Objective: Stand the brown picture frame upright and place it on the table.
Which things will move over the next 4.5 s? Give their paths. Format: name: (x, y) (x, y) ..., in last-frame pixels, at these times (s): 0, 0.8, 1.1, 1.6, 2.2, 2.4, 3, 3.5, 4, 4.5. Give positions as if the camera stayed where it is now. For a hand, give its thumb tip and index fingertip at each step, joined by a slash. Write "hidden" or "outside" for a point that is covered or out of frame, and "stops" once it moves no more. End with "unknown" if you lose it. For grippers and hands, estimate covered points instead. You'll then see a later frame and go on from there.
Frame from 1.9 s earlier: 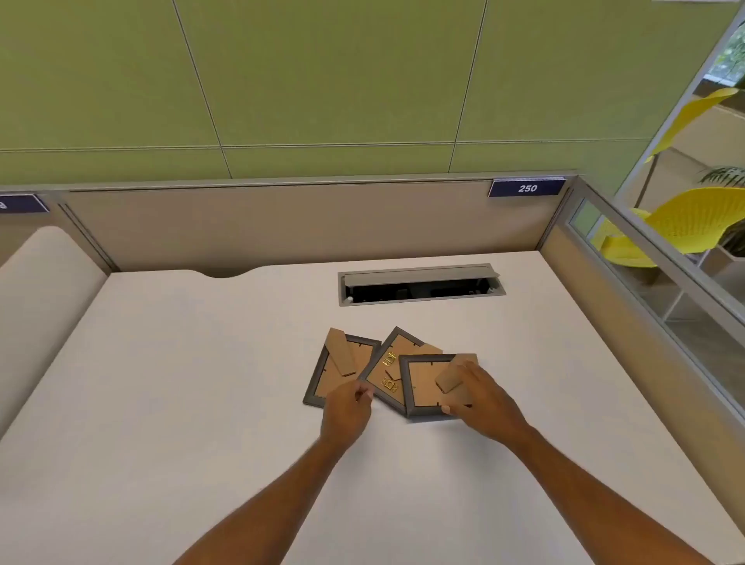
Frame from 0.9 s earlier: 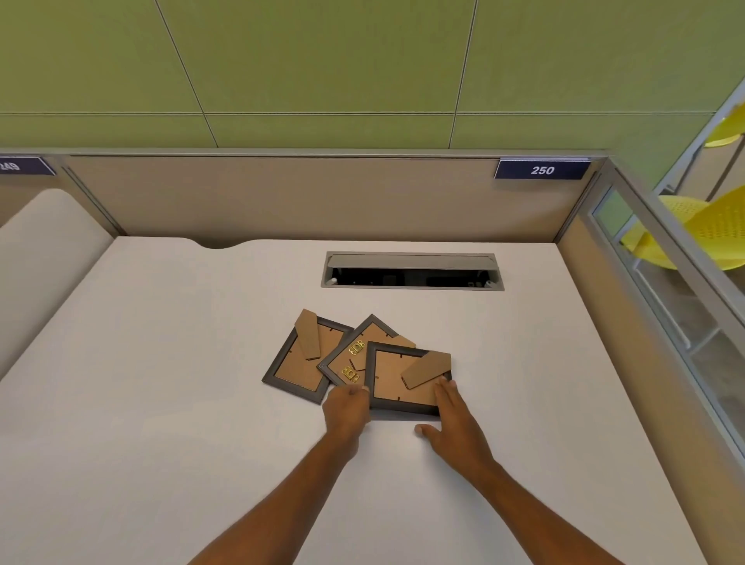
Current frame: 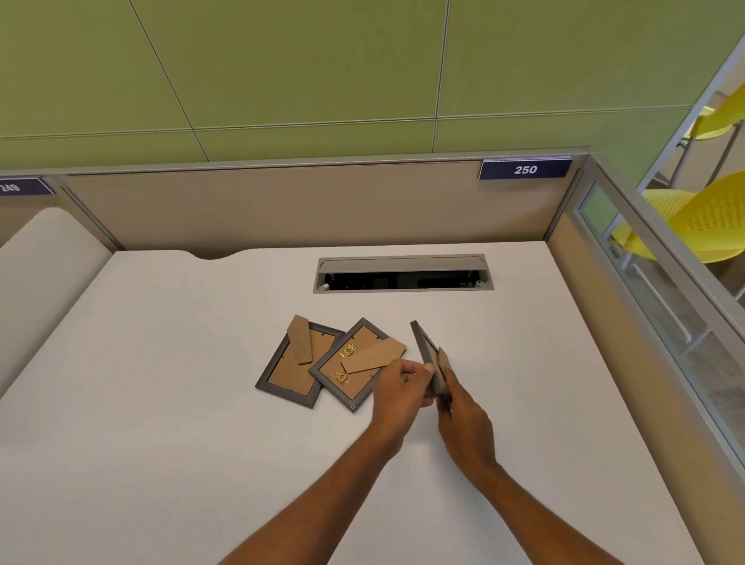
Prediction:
brown picture frame with donut print: (432, 361) (431, 368) (415, 370) (422, 364) (459, 352) (466, 341) (462, 323) stops
left hand: (428, 366)/(429, 373) (383, 366)/(390, 377) (373, 361)/(383, 376) (385, 354)/(389, 365) (424, 335)/(427, 344) (433, 325)/(437, 334) (434, 279)/(450, 303) (433, 283)/(450, 306) (399, 298)/(409, 310) (327, 317)/(328, 344)
right hand: (439, 397)/(450, 369) (447, 367)/(446, 360) (432, 363)/(430, 359) (440, 357)/(439, 351) (505, 324)/(468, 334) (514, 314)/(475, 323) (509, 300)/(474, 308) (508, 304)/(472, 311) (537, 331)/(515, 339) (412, 363)/(400, 376)

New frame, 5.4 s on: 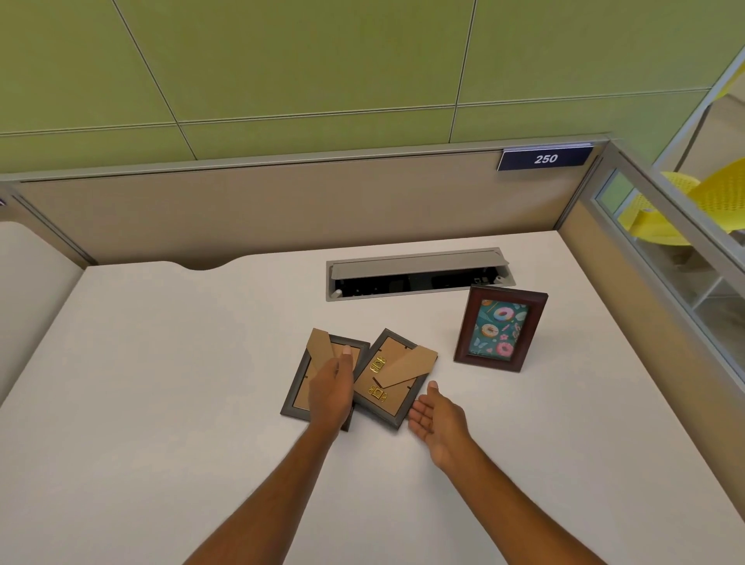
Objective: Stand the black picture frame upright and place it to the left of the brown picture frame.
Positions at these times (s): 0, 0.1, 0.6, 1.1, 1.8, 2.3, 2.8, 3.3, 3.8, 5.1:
black picture frame with flower print: (392, 377) (393, 377) (398, 369) (403, 367) (403, 365) (403, 369) (413, 371) (408, 347) (411, 329) (413, 328)
left hand: (345, 351)/(351, 378) (344, 349)/(353, 373) (347, 363)/(360, 353) (372, 371)/(383, 364) (378, 349)/(382, 349) (368, 341)/(382, 352) (383, 345)/(395, 353) (371, 295)/(400, 308) (387, 280)/(401, 299) (375, 286)/(391, 306)
right hand: (427, 385)/(414, 399) (421, 389)/(413, 396) (421, 386)/(422, 386) (439, 363)/(429, 377) (433, 350)/(420, 358) (430, 358)/(423, 364) (428, 348)/(421, 352) (448, 311)/(428, 319) (450, 293)/(435, 306) (455, 336)/(455, 335)

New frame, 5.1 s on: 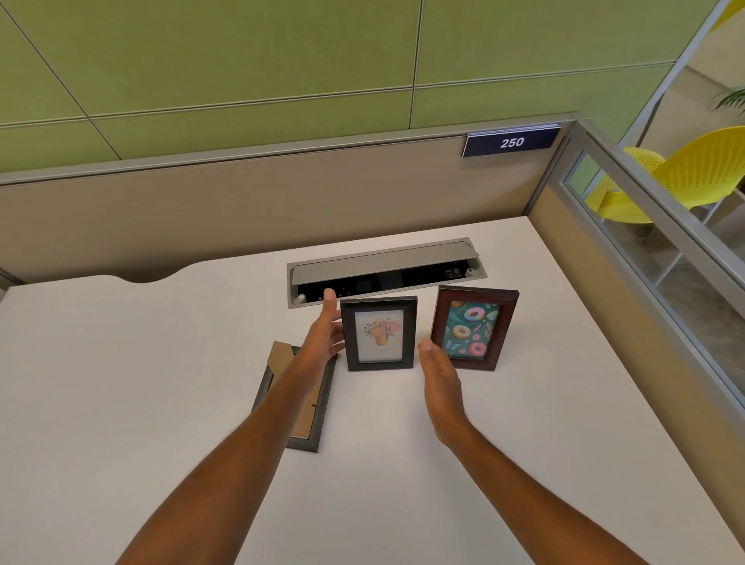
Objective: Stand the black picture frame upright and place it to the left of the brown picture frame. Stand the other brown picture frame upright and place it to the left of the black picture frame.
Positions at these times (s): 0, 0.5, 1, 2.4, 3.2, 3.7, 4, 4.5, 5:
brown picture frame with birthday print: (293, 396) (293, 396) (293, 396) (285, 402) (271, 406) (258, 390) (256, 383) (259, 374) (260, 364)
left hand: (333, 296)/(356, 313) (279, 332)/(305, 348) (225, 388)/(250, 401) (226, 419)/(235, 418) (230, 426)/(237, 401) (217, 392)/(227, 382) (216, 383)/(231, 376) (201, 356)/(237, 359) (200, 346)/(240, 349)
right hand: (424, 344)/(425, 340) (408, 379)/(401, 382) (350, 395)/(343, 407) (301, 432)/(308, 423) (293, 415)/(293, 416) (300, 380)/(298, 398) (289, 358)/(282, 374) (287, 332)/(277, 351) (285, 320)/(277, 336)

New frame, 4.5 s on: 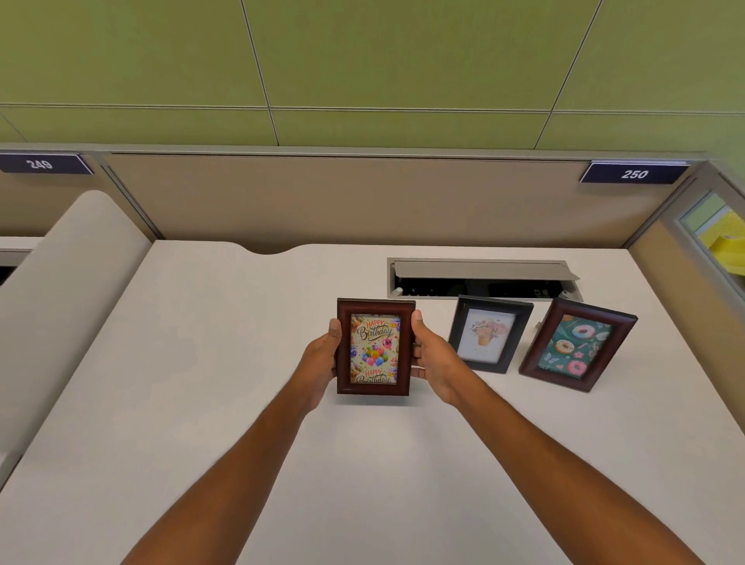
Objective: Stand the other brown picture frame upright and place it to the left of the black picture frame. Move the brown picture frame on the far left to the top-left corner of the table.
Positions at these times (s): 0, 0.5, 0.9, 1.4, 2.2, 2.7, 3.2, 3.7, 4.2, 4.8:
brown picture frame with birthday print: (375, 348) (375, 339) (374, 340) (375, 341) (375, 342) (375, 343) (355, 340) (253, 308) (179, 262) (162, 238)
left hand: (336, 322)/(359, 331) (332, 313)/(355, 324) (336, 316)/(354, 326) (334, 323)/(353, 330) (310, 369)/(328, 381) (327, 324)/(356, 338) (306, 316)/(335, 323) (199, 297)/(231, 301) (121, 247)/(155, 251) (104, 224)/(139, 234)
right hand: (414, 314)/(393, 331) (412, 304)/(393, 318) (412, 306)/(393, 319) (411, 310)/(392, 322) (423, 341)/(414, 353) (412, 315)/(393, 328) (389, 303)/(366, 319) (280, 267)/(264, 288) (194, 220)/(189, 242) (175, 201)/(170, 224)

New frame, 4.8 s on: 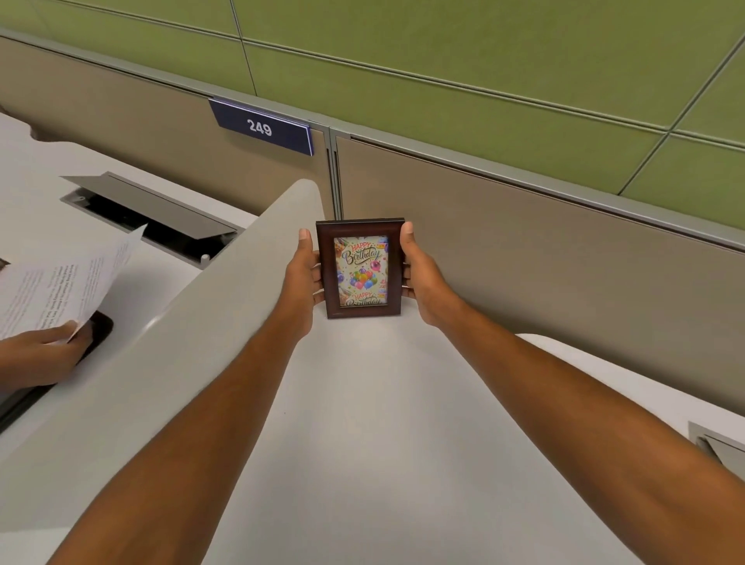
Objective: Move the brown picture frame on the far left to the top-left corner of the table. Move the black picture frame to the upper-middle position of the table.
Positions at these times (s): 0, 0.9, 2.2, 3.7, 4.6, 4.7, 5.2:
left hand: (307, 233)/(335, 251) (307, 309)/(320, 318) outside outside outside outside (675, 454)/(702, 454)
right hand: (404, 228)/(381, 253) (427, 282)/(416, 298) unknown

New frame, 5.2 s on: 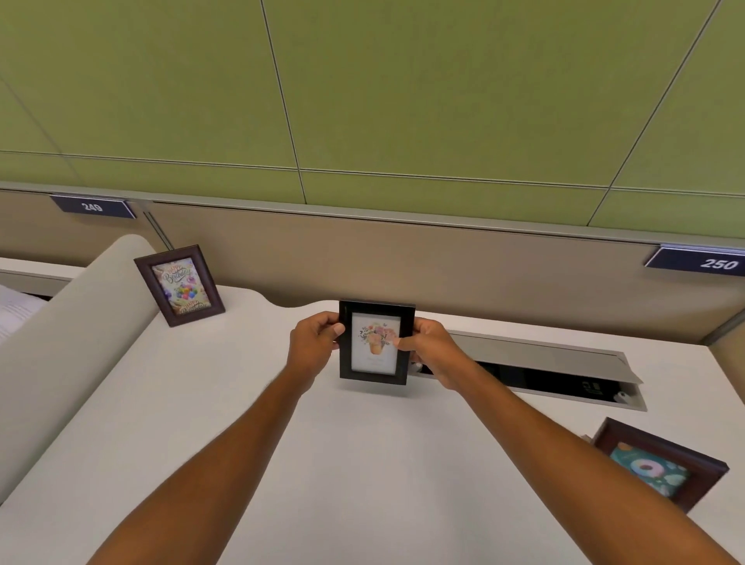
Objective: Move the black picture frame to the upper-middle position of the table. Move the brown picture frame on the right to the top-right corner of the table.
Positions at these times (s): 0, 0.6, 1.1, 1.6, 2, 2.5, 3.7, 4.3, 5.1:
brown picture frame with donut print: (652, 469) (652, 469) (652, 469) (652, 469) (652, 469) (652, 469) (642, 491) (671, 474) outside
black picture frame with flower print: (376, 344) (369, 312) (379, 314) stops
left hand: (334, 328)/(345, 324) (335, 303)/(341, 298) (346, 307)/(351, 301) (340, 318)/(343, 315) (339, 363)/(348, 380) (411, 429)/(421, 436) (614, 426)/(636, 459) (644, 404)/(670, 438) outside
right hand: (396, 345)/(392, 331) (387, 320)/(384, 305) (399, 322)/(393, 308) (400, 329)/(398, 307) (427, 338)/(420, 322) (476, 408)/(470, 395) (734, 475)/(682, 489) outside/(718, 470) outside

